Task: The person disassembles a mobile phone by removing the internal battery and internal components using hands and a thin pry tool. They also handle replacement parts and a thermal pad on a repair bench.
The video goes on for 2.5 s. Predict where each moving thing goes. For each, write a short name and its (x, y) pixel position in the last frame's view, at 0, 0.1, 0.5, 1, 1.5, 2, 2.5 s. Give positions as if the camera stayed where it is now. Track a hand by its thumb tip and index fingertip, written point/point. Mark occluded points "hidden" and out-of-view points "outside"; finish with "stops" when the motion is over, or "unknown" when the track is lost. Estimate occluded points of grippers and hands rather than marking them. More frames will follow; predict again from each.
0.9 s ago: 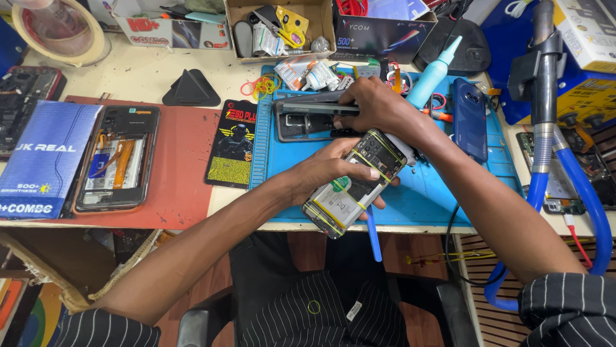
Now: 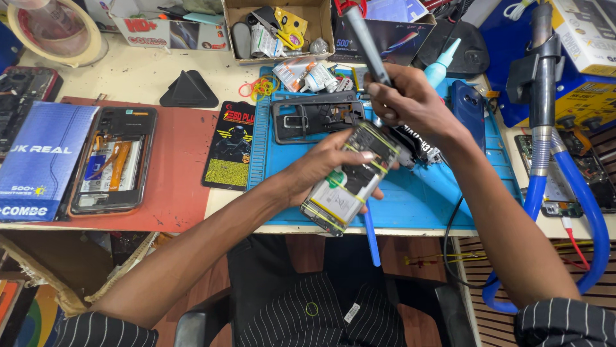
opened phone with exposed battery and yellow rubber bands: (350, 179) (349, 169) (347, 168) (345, 166) (342, 172) stops
slim dark gray phone housing: (371, 53) (386, 52) (376, 91) (376, 91) (377, 122) (369, 149) (364, 162)
left hand: (371, 156)/(382, 142) (361, 144)/(370, 113) (359, 149)/(357, 98) (348, 143)/(363, 108) (348, 129)/(373, 136) (340, 128)/(363, 110) (336, 105)/(374, 116)
right hand: (370, 89)/(368, 94) (384, 88)/(379, 96) (371, 110)/(361, 111) (367, 111)/(367, 109) (374, 148)/(368, 135) (379, 159)/(363, 142) (387, 156)/(360, 147)

